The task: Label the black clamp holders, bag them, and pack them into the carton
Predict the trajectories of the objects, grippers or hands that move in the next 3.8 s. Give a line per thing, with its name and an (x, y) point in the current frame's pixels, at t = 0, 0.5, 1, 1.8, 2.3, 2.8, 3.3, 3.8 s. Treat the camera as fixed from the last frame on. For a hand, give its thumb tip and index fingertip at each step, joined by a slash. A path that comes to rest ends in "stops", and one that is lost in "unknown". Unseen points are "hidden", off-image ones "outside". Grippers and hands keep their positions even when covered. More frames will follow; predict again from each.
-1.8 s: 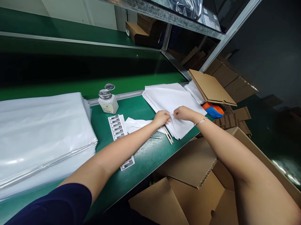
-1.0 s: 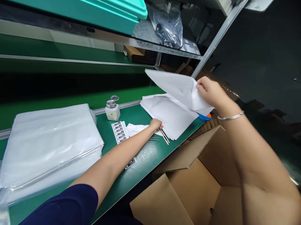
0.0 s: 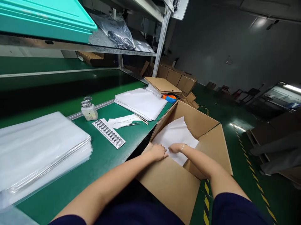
white foam liner sheet: (175, 139) (177, 142) (178, 147) (175, 144) stops
open cardboard carton: (188, 153) (188, 153) (188, 153) (185, 146) (189, 148) (187, 136) (178, 139) (178, 139)
left hand: (168, 155)/(165, 153) (167, 152)/(163, 151) (166, 152)/(163, 152) (101, 191)/(116, 182) (100, 191)/(113, 186) (101, 192)/(110, 186) (100, 193)/(109, 182) (102, 193)/(108, 178)
right hand: (167, 146)/(169, 145) (163, 142)/(163, 136) (165, 139)/(166, 133) (158, 160)/(161, 154) (158, 159)/(161, 155) (157, 160)/(161, 154) (157, 185)/(155, 182) outside

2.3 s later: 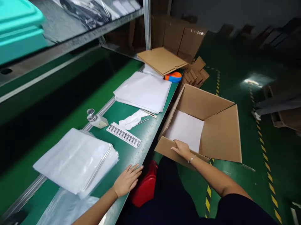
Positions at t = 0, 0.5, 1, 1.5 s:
open cardboard carton: (200, 128) (197, 115) (188, 117) (188, 117)
gray and brown seat cushion: hidden hidden (173, 221) (165, 224)
left hand: (136, 177)/(143, 172) (137, 177)/(141, 171) (136, 177)/(139, 169) (138, 179)/(138, 168)
right hand: (172, 147)/(174, 142) (172, 147)/(174, 141) (175, 167)/(173, 163) (168, 220)/(166, 217)

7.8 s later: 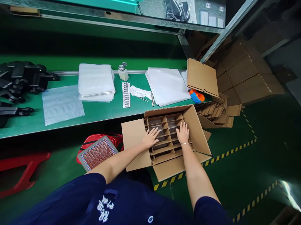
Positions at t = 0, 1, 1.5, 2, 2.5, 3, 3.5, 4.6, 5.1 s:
cardboard divider grid: (166, 137) (175, 128) stops
black clamp holder: (12, 113) (12, 113) (12, 113) (12, 113) (18, 109) (31, 112) (64, 108) (66, 111) (51, 110)
right hand: (178, 130)/(182, 125) (119, 171)/(122, 165) (127, 151)/(129, 151) (109, 130)/(113, 133) (64, 112)/(66, 115) (36, 118)/(14, 110) (71, 99)/(77, 104) (68, 110)/(68, 100) (59, 101)/(66, 104)

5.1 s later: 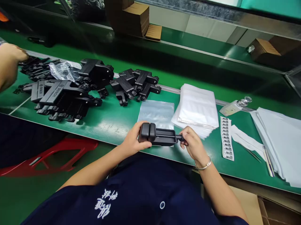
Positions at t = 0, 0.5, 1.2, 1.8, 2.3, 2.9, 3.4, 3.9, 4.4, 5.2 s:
black clamp holder: (159, 135) (160, 133) (162, 130) (157, 121) (170, 128) (172, 137) (170, 134) (159, 135) (151, 129) (145, 124)
barcode label sheet: (227, 138) (227, 138) (227, 138) (227, 138) (227, 138) (227, 138) (227, 138) (227, 138) (225, 138) (218, 140)
left hand: (152, 144)/(151, 125) (154, 140)/(150, 122) (145, 118)/(152, 117) (141, 110)/(149, 115) (157, 117)/(162, 115) (166, 130)/(168, 115) (152, 126)/(160, 123) (157, 123)/(161, 128) (153, 117)/(153, 113) (212, 159)/(213, 154)
right hand: (181, 133)/(182, 137) (183, 136)/(180, 133) (176, 131)/(175, 131) (173, 138)/(169, 129) (180, 130)/(176, 128) (181, 134)/(174, 135) (182, 136)/(179, 131) (160, 141)/(169, 135) (231, 142)/(231, 142) (228, 162)/(225, 166)

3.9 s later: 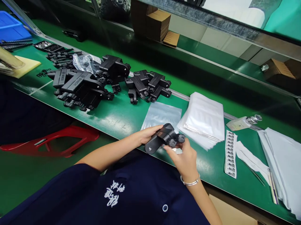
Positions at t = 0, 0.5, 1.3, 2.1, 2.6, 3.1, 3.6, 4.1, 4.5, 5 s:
black clamp holder: (164, 138) (156, 131) (151, 125) (151, 125) (151, 125) (162, 136) stops
barcode label sheet: (231, 154) (231, 153) (224, 156) (227, 160) (223, 159) stops
small barcode label: hidden (240, 178) (240, 178) (237, 182) (245, 187) (162, 134) (158, 134) (157, 133) (159, 133) (162, 135)
left hand: (163, 126)/(167, 132) (161, 120)/(160, 116) (214, 173)/(215, 168) (224, 175)/(222, 171) (185, 139)/(188, 134) (157, 128)/(161, 123) (157, 128)/(161, 122) (156, 128)/(160, 122) (156, 141)/(161, 138) (162, 144)/(167, 139)
right hand: (167, 144)/(175, 140) (235, 158)/(234, 159) (230, 178)/(225, 182) (226, 180)/(223, 179) (242, 191)/(238, 191) (168, 134)/(168, 138) (165, 132)/(166, 136) (165, 132)/(166, 136) (168, 133)/(168, 135) (170, 138)/(168, 129)

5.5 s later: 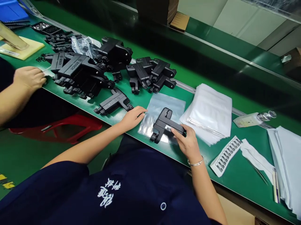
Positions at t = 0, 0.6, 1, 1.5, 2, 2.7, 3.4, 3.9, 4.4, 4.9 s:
black clamp holder: (167, 126) (186, 129) (193, 138) (193, 153) (192, 170) (191, 148) (184, 161) (175, 132) (166, 125) (161, 147)
small barcode label: (168, 128) hidden hidden hidden hidden (198, 152) (195, 164) hidden hidden hidden
clear plastic zip bag: (162, 117) (159, 120) (160, 119) (163, 127) (166, 126) (174, 132) (167, 132) (161, 129) (176, 135) (174, 156)
left hand: (145, 114)/(149, 112) (164, 142)/(169, 130) (167, 134)/(169, 131) (165, 156)/(175, 148) (174, 135)/(175, 137) (182, 152)/(190, 149) (172, 132)/(177, 128) (174, 153)/(183, 151) (198, 201)/(209, 203) (160, 149)/(170, 141)
right hand: (176, 134)/(171, 128) (198, 138)/(193, 129) (197, 145)/(189, 136) unknown

